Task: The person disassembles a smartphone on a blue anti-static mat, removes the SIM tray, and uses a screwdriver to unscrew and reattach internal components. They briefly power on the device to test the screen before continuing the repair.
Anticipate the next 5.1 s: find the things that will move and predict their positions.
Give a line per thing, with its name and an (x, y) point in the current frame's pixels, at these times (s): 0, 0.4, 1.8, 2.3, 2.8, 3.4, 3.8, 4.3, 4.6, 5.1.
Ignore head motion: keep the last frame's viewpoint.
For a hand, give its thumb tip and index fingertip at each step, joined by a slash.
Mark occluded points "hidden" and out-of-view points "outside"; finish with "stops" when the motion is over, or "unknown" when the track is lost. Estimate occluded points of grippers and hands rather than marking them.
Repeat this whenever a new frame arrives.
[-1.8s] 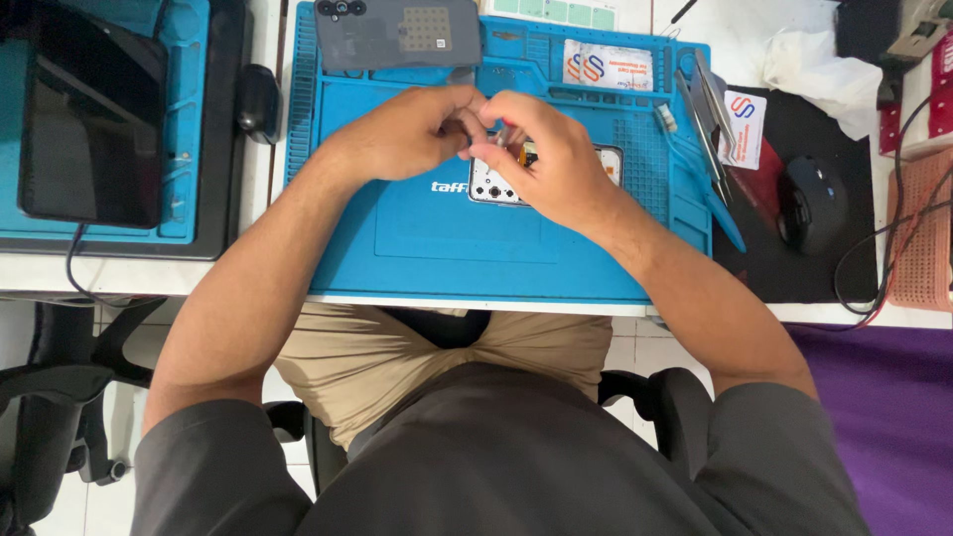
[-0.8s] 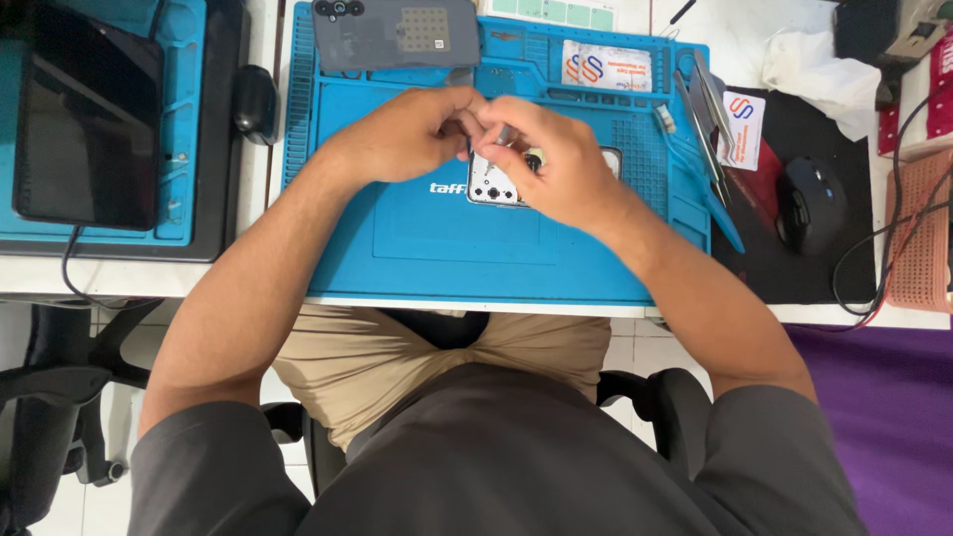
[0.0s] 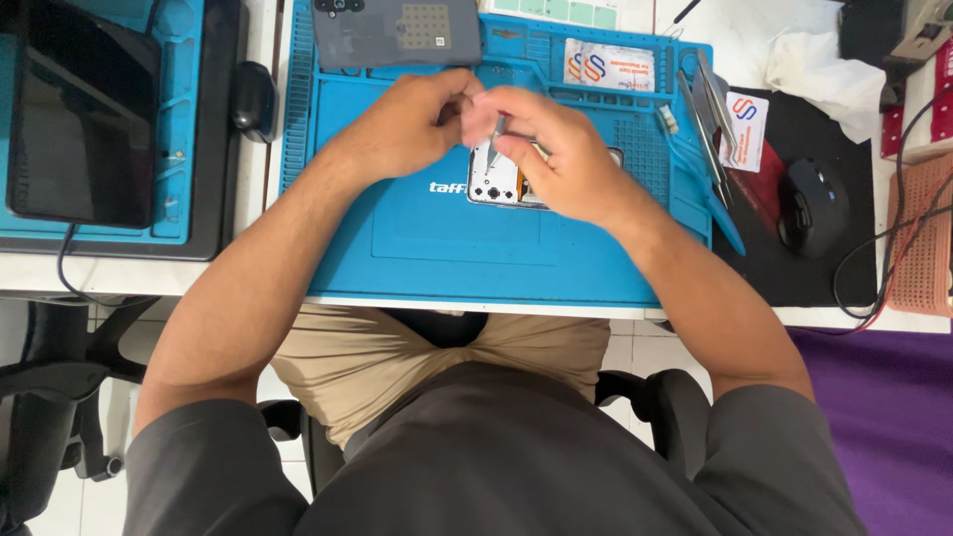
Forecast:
silver precision screwdriver with red cap: (497, 134) (490, 147) (495, 135) (501, 130) (549, 91) stops
left hand: (460, 126)/(479, 113) (459, 118)/(478, 103) (506, 84)/(509, 70) (472, 126)/(465, 116) (477, 134)/(483, 148) (476, 126)/(481, 148) (480, 120)/(486, 142) (480, 108)/(488, 135) stops
right hand: (498, 144)/(488, 103) (484, 163)/(469, 125) (486, 148)/(479, 101) (493, 156)/(489, 87) (528, 112)/(601, 34) (524, 114)/(593, 41) (527, 113)/(590, 51) (534, 104)/(603, 47) (534, 103)/(604, 45) (531, 105)/(593, 46)

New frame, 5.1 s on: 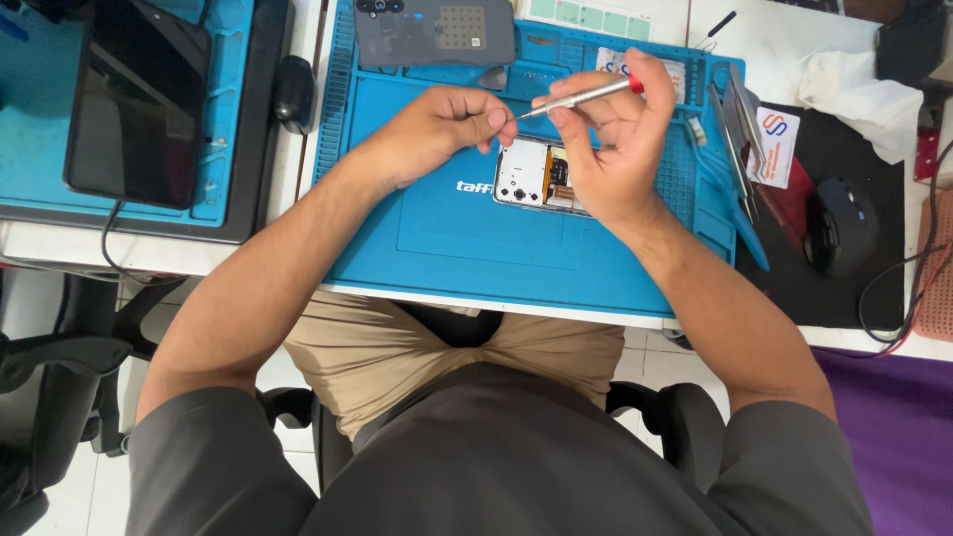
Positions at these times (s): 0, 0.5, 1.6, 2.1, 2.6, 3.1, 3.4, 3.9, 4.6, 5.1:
silver precision screwdriver with red cap: (581, 98) (543, 112) (522, 129) (515, 123) (510, 136) (504, 145) (513, 135) stops
left hand: (504, 115)/(512, 139) (499, 159)/(514, 159) (488, 168)/(508, 167) (492, 217)/(523, 115) (492, 220)/(520, 120) (490, 217)/(514, 122) stops
right hand: (559, 111)/(626, 54) (531, 136)/(556, 58) (509, 150)/(513, 91) (517, 145)/(502, 112) (506, 159)/(496, 121) (494, 169)/(486, 133) (490, 164)/(502, 104) (502, 152)/(490, 117) (500, 155)/(492, 110) (503, 151)/(499, 113)

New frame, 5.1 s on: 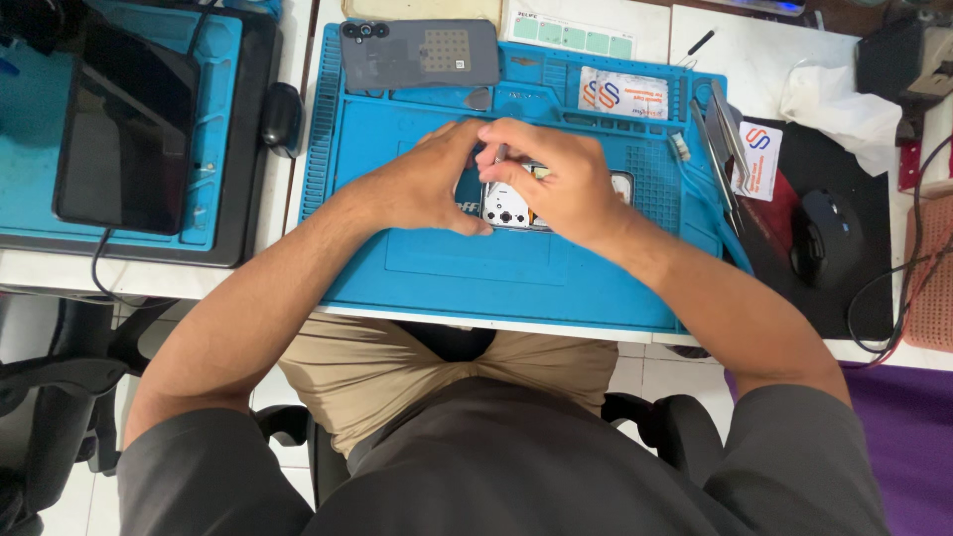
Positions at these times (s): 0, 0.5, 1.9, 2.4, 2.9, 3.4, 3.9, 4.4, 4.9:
left hand: (484, 238)/(497, 143) (483, 238)/(493, 147) (482, 240)/(493, 173) (483, 239)/(509, 158) (482, 238)/(499, 161) (482, 238)/(502, 153) (483, 238)/(501, 161) (482, 236)/(504, 158) (480, 235)/(502, 151)

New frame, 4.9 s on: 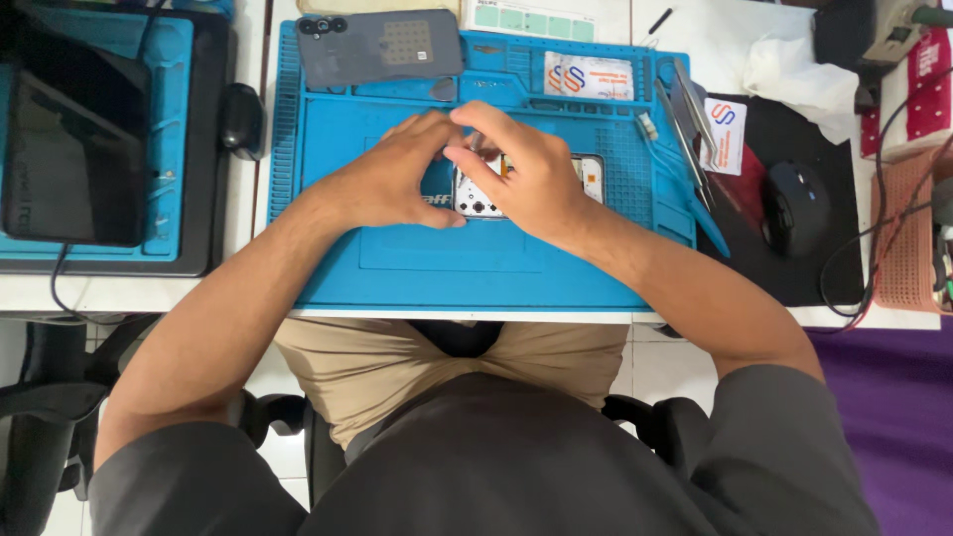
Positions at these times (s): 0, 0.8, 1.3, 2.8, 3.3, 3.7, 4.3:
silver precision screwdriver with red cap: (474, 144) (468, 149) hidden (640, 73) (614, 89) (617, 86) (523, 106)
left hand: (458, 228)/(473, 142) (454, 229)/(469, 144) (451, 229)/(468, 165) (475, 94)/(486, 95) (469, 90)/(478, 89) (481, 88)/(479, 83) (458, 176)/(453, 172)
right hand: (452, 155)/(457, 114) (462, 162)/(447, 122) (458, 177)/(437, 155) (643, 52)/outside (612, 72)/(646, 16) (618, 73)/(652, 17) (523, 105)/(556, 36)

